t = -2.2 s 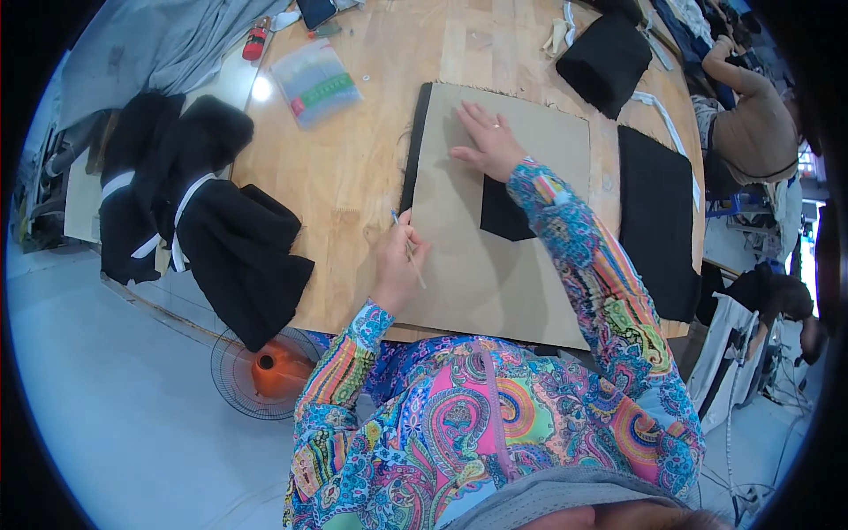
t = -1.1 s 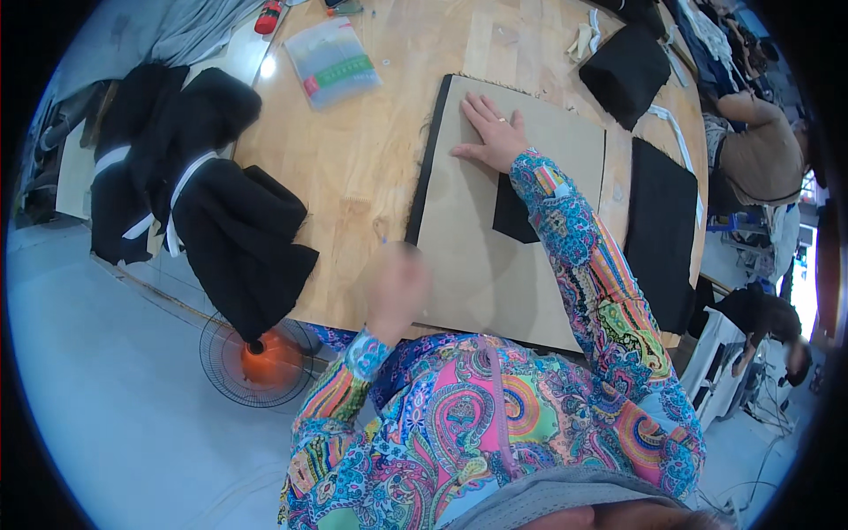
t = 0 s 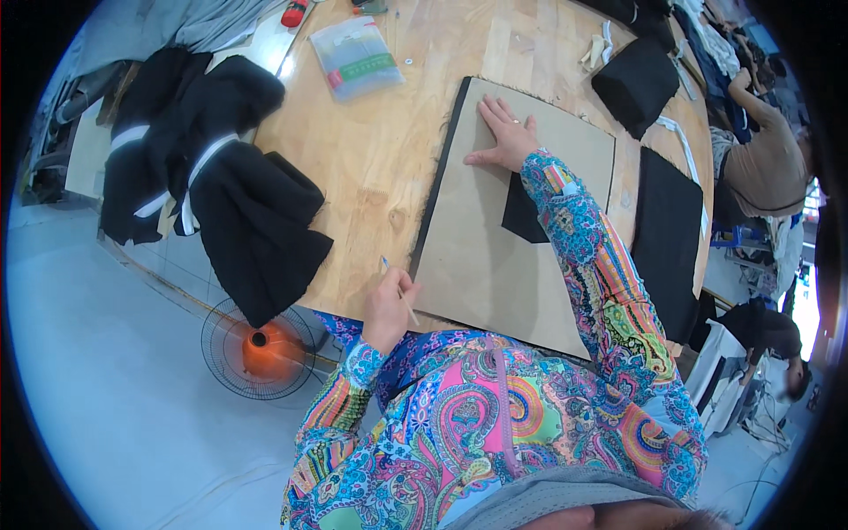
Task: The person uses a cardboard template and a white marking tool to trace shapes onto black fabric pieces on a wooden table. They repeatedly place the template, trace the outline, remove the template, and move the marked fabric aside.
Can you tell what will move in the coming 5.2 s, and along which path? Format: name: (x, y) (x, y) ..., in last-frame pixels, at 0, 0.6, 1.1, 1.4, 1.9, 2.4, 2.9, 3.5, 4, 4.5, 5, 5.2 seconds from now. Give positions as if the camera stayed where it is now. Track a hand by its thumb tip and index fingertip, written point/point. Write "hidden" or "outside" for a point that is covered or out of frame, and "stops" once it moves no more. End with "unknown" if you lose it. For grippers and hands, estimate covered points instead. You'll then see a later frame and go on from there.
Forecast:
cardboard template with pocket cutout: (496, 212) (494, 212) (494, 213) (493, 214) (483, 207) (493, 211) (487, 212) (489, 210) (481, 213) stops
thin white marking pen with blue tip: (400, 291) (398, 291) (397, 295) (397, 295) (442, 206) (430, 213) (464, 175) (502, 183) (448, 165) (432, 166) (424, 167) (431, 167)
left hand: (417, 286)/(406, 288) (413, 285)/(402, 287) (414, 289)/(403, 292) (413, 287)/(403, 289) (453, 225)/(452, 214) (432, 208)/(431, 187) (499, 174)/(499, 168) (519, 186)/(516, 181) (485, 171)/(482, 169) (461, 166)/(454, 164) stops

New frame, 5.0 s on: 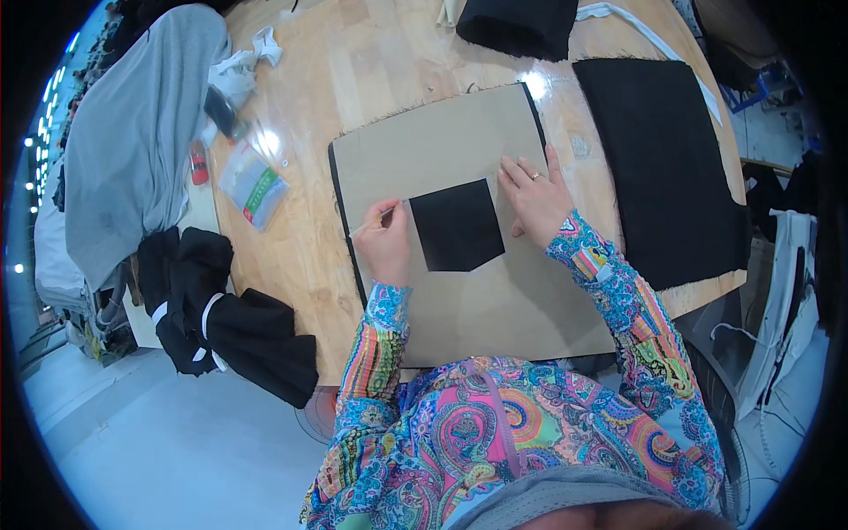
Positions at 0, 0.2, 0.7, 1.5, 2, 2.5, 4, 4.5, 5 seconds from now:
thin white marking pen with blue tip: (375, 221) (381, 219) (383, 217) (372, 217) (388, 215) (408, 271) (432, 277) (424, 276) (483, 264)
left hand: (397, 204)/(395, 204) (400, 203)/(398, 202) (401, 204)/(399, 202) (400, 201)/(397, 204) (404, 200)/(398, 207) (422, 258)/(415, 261) (439, 272)/(436, 268) (435, 272)/(433, 268) (493, 259)/(492, 254)

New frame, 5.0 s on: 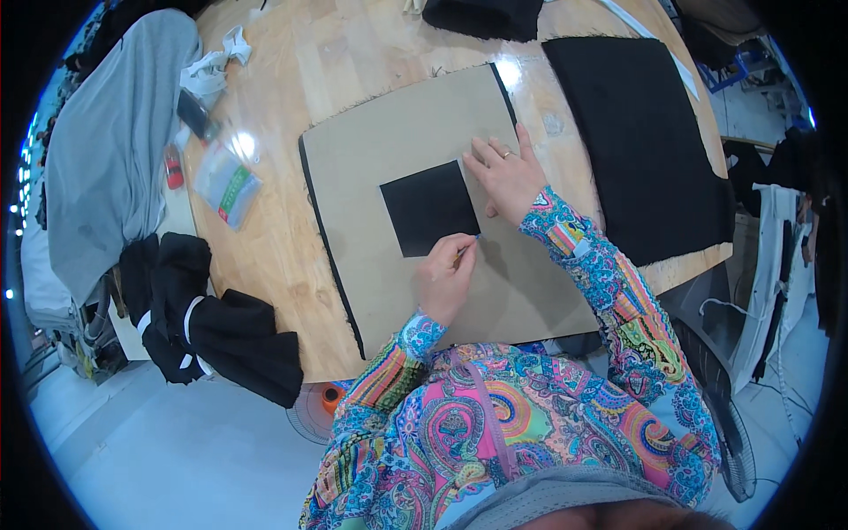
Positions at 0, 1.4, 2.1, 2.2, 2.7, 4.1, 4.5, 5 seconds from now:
cardboard template with pocket cutout: (424, 216) (420, 216) (420, 215) (419, 215) (421, 214) (457, 193) (453, 172) (207, 144)
thin white marking pen with blue tip: (460, 252) (434, 187) (449, 201) (453, 225) (455, 255) (349, 252) (331, 275) (205, 244)
left hand: (470, 246)/(469, 241) (444, 174)/(442, 173) (456, 189)/(454, 182) (463, 208)/(462, 201) (453, 248)/(453, 241) (376, 249)/(358, 252) (359, 238)/(334, 243) (204, 220)/(199, 234)
right hand: (496, 207)/(470, 155) (489, 193)/(467, 159) (482, 178)/(465, 157) (484, 183)/(466, 156) (494, 200)/(466, 155) (529, 143)/(541, 114) (573, 137)/(569, 105) (552, 154)/(556, 123)

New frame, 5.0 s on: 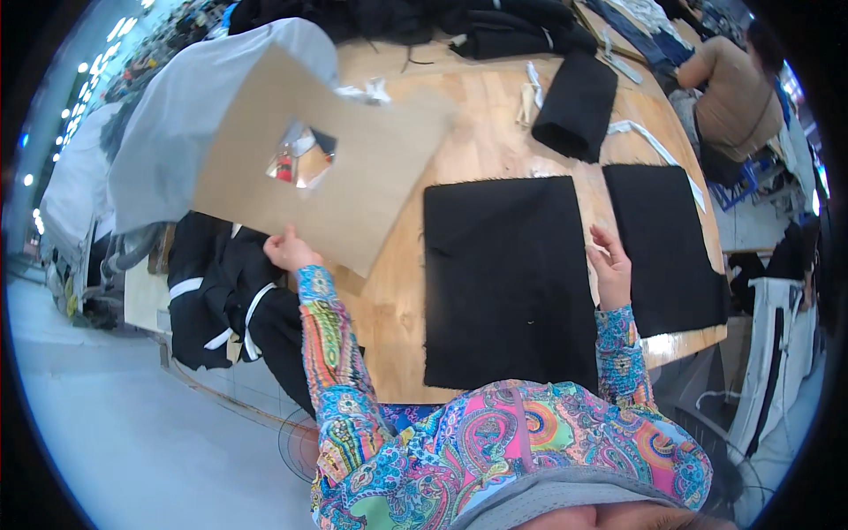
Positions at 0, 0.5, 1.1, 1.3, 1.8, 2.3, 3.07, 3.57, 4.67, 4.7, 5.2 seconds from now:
cardboard template with pocket cutout: (315, 166) (341, 178) stops
thin white marking pen with blue tip: (282, 245) (444, 308) (448, 375) (443, 357) (435, 349) (421, 315) (634, 199) (611, 318) (456, 240) (449, 235) (365, 239)
black fabric panel: (506, 281) (512, 281) (514, 286) (514, 285) (519, 285) (656, 314) (691, 175) (645, 244) (658, 247) stops
left hand: (290, 225)/(280, 235) (451, 327)/(448, 320) (450, 380)/(451, 377) (446, 372)/(445, 368) (445, 355)/(442, 352) (454, 307)/(439, 319) (649, 196)/(648, 197) (613, 316)/(617, 315) (469, 242)/(463, 235) (459, 236)/(453, 227) (376, 227)/(368, 224)
right hand: (589, 250)/(595, 227) (550, 377)/(555, 361) (544, 391)/(548, 370) (544, 391)/(547, 368) (546, 382)/(546, 357) (706, 337)/(709, 329) (777, 209)/(771, 198) (722, 300)/(718, 294) (571, 275)/(572, 257) (542, 281)/(543, 260) (452, 266)/(451, 236)

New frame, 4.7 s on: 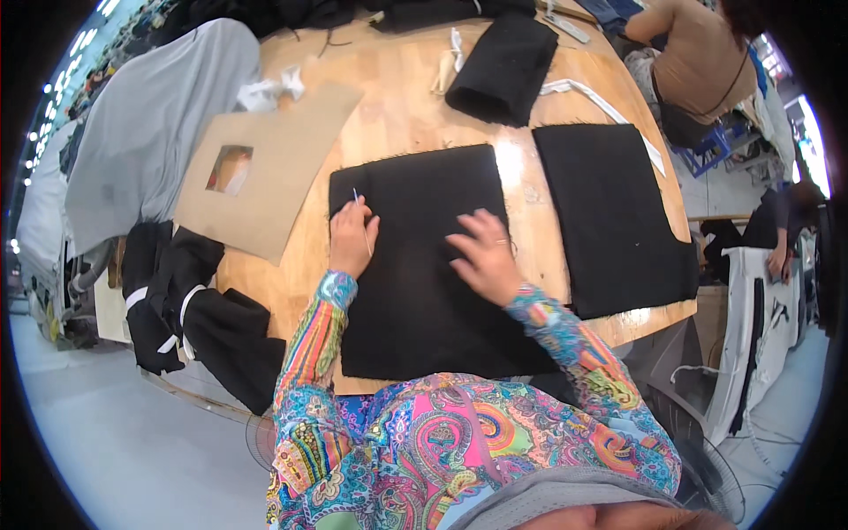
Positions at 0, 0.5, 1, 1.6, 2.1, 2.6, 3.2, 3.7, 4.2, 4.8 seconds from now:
cardboard template with pocket cutout: (258, 171) (258, 171) (258, 171) (258, 171) (258, 171) (258, 171) (258, 171) (252, 182) (232, 183) (406, 212)
thin white marking pen with blue tip: (363, 223) (279, 238) (402, 341) (387, 333) (379, 333) (374, 334) (241, 274) (231, 257) (157, 238) (273, 294)
left hand: (374, 222)/(367, 213) (288, 224)/(280, 222) (415, 355)/(409, 352) (400, 339)/(395, 334) (387, 333)/(383, 327) (382, 332)/(378, 328) (252, 260)/(247, 265) (241, 235)/(228, 244) (182, 217)/(175, 228) (293, 276)/(278, 281)
right hand: (469, 263)/(466, 240) (371, 255)/(367, 223) (441, 190)/(445, 173) (462, 181)/(460, 165) (472, 175)/(472, 158) (488, 185)/(493, 166) (517, 349)/(525, 326) (523, 352)/(530, 331) (518, 342)/(526, 319) (606, 249)/(604, 232)

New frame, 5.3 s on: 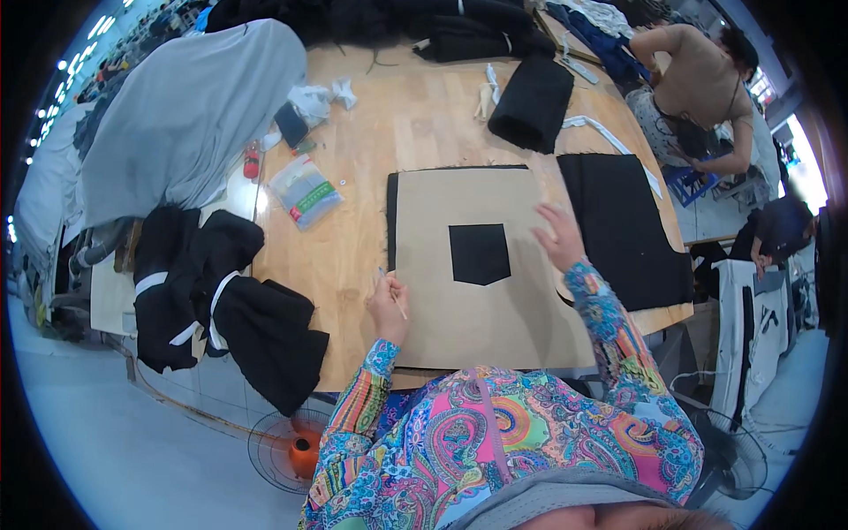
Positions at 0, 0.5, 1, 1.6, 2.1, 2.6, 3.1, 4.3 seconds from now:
cardboard template with pocket cutout: (474, 265) (453, 268) (453, 269) (450, 271) (443, 271) (448, 271) (446, 269) (461, 266)
thin white marking pen with blue tip: (394, 295) (398, 297) (398, 297) (394, 356) (393, 357) (392, 357) (390, 221) (408, 221)
left hand: (403, 288)/(397, 286) (405, 290)/(400, 288) (406, 291)/(399, 290) (407, 345)/(398, 349) (404, 349)/(395, 352) (401, 349)/(393, 349) (405, 225)/(400, 219) (428, 218)/(430, 214)
right hand: (534, 232)/(537, 209) (424, 226)/(422, 197) (423, 229)/(422, 198) (425, 245)/(420, 198) unknown

